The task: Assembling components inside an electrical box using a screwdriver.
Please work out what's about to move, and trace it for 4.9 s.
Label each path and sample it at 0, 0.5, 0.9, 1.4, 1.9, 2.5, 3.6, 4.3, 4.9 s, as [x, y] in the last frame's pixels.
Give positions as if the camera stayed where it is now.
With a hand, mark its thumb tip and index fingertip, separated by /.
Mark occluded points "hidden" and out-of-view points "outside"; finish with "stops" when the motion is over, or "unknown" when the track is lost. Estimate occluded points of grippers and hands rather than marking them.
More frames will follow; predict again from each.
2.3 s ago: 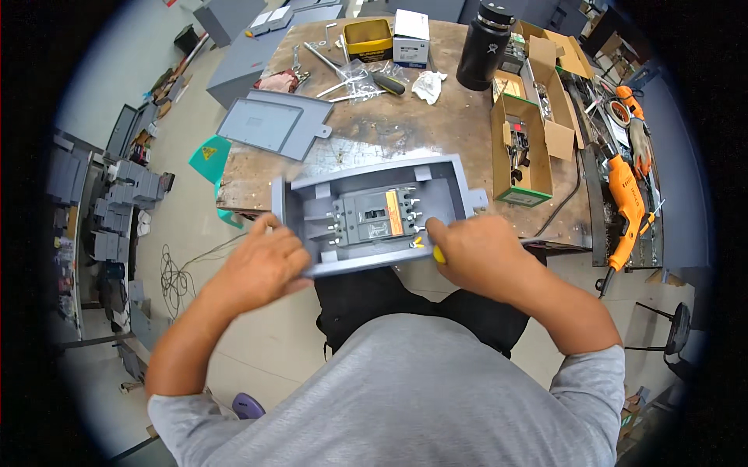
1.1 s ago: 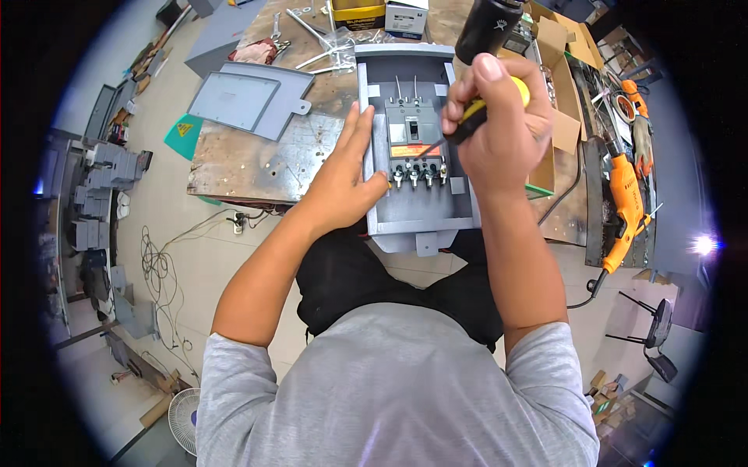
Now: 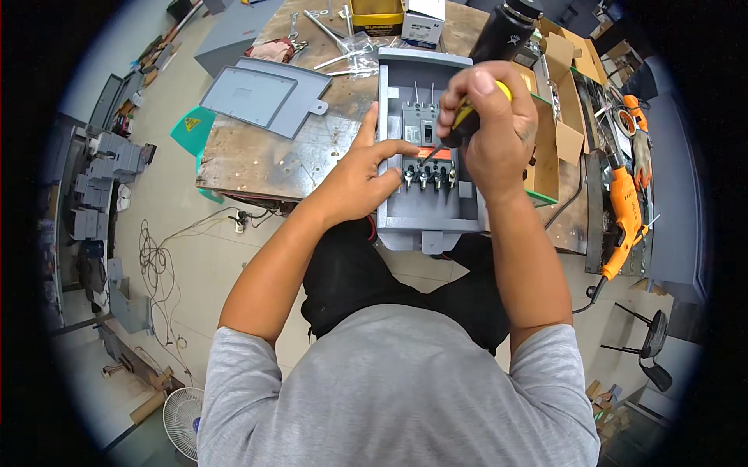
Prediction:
yellow and black screwdriver: [459, 128] [436, 98] [433, 114] [429, 134] hidden hidden [445, 134] [436, 140] hidden
left hand: [394, 174]/[415, 149] [462, 135]/[459, 106] [448, 124]/[441, 84] [457, 130]/[460, 117] [496, 131]/[490, 103] [468, 117]/[467, 102] [487, 140]/[482, 100] [456, 118]/[456, 96] [491, 140]/[492, 119]
right hand: [472, 79]/[461, 86] [407, 81]/[396, 34] [323, 60]/[341, 20] [338, 51]/[362, 22] [328, 70]/[354, 62] [323, 47]/[345, 49] [303, 103]/[350, 51] [296, 64]/[337, 34] [319, 62]/[370, 52]

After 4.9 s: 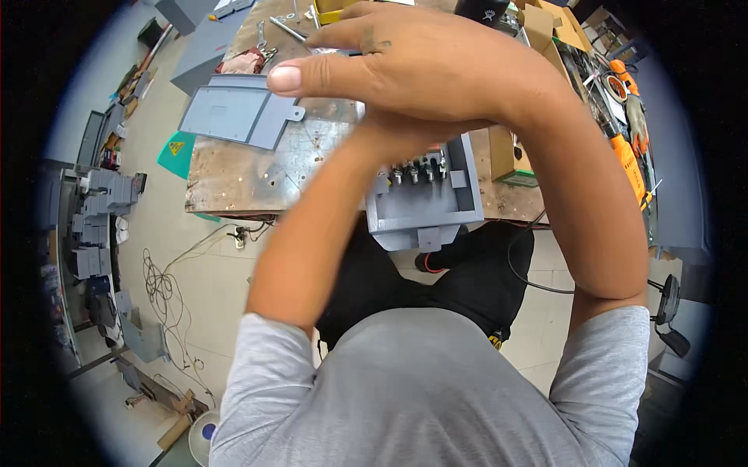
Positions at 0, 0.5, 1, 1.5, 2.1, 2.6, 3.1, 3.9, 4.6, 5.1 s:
left hand: [471, 121]/[470, 100] [462, 119]/[454, 90] [460, 115]/[456, 84] [437, 99]/[435, 69] [473, 103]/[456, 78] [454, 103]/[456, 104] [542, 129]/[542, 90] [472, 108]/[456, 63] [475, 126]/[468, 79] [449, 107]/[457, 73]
right hand: [276, 69]/[333, 52] [288, 73]/[316, 40] [279, 83]/[327, 31] [269, 89]/[318, 39] [257, 75]/[316, 33] [217, 58]/[295, 20] outside [262, 45]/[338, 38] [278, 90]/[330, 37] [351, 58]/[353, 46]

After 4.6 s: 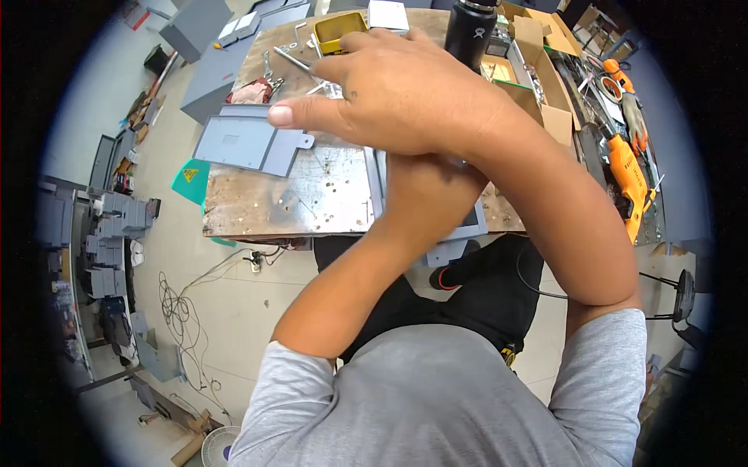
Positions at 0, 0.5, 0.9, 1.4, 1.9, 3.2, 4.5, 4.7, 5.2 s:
gray electrical box with circuit breaker: [465, 219] [465, 219] [465, 219] [465, 219] [465, 219] [465, 219] [433, 165] [429, 158] [392, 182]
yellow and black screwdriver: hidden hidden [433, 123] [432, 128] [432, 140] [422, 140] [444, 135] [448, 123] [484, 122]
left hand: [478, 148]/[467, 102] [451, 131]/[456, 96] [458, 149]/[461, 142] [451, 157]/[449, 146] [449, 160]/[449, 147] [440, 172]/[438, 148] [394, 207]/[372, 150] [396, 206]/[373, 148] [374, 162]/[359, 146]
right hand: [287, 128]/[331, 69] [355, 94]/[355, 80] [439, 121]/[426, 87] [451, 121]/[459, 91] [413, 122]/[447, 106] [437, 134]/[437, 112] [444, 136]/[443, 102] [456, 119]/[451, 87] [500, 122]/[499, 99]

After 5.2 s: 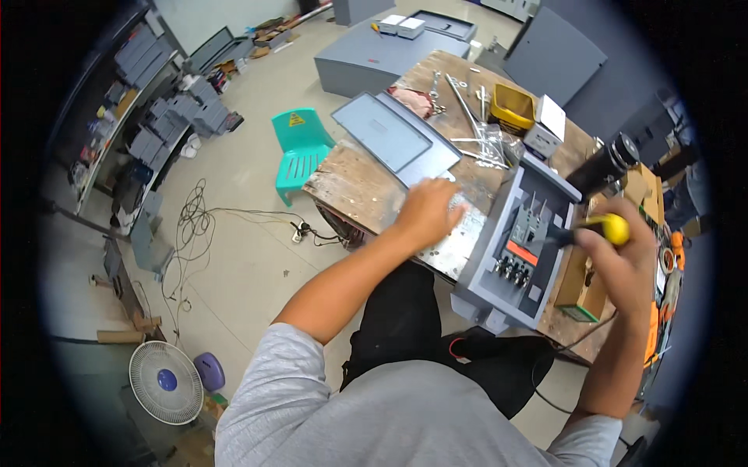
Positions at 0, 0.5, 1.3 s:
yellow and black screwdriver: [575, 236] [615, 310] [580, 192]
gray metal cover plate with rectangular cutout: [381, 131] [395, 126] [581, 116]
left hand: [464, 210]/[460, 189] [431, 150]/[426, 149] [506, 206]/[502, 201]
right hand: [586, 243]/[594, 225] [636, 274]/[633, 275] [555, 174]/[557, 175]

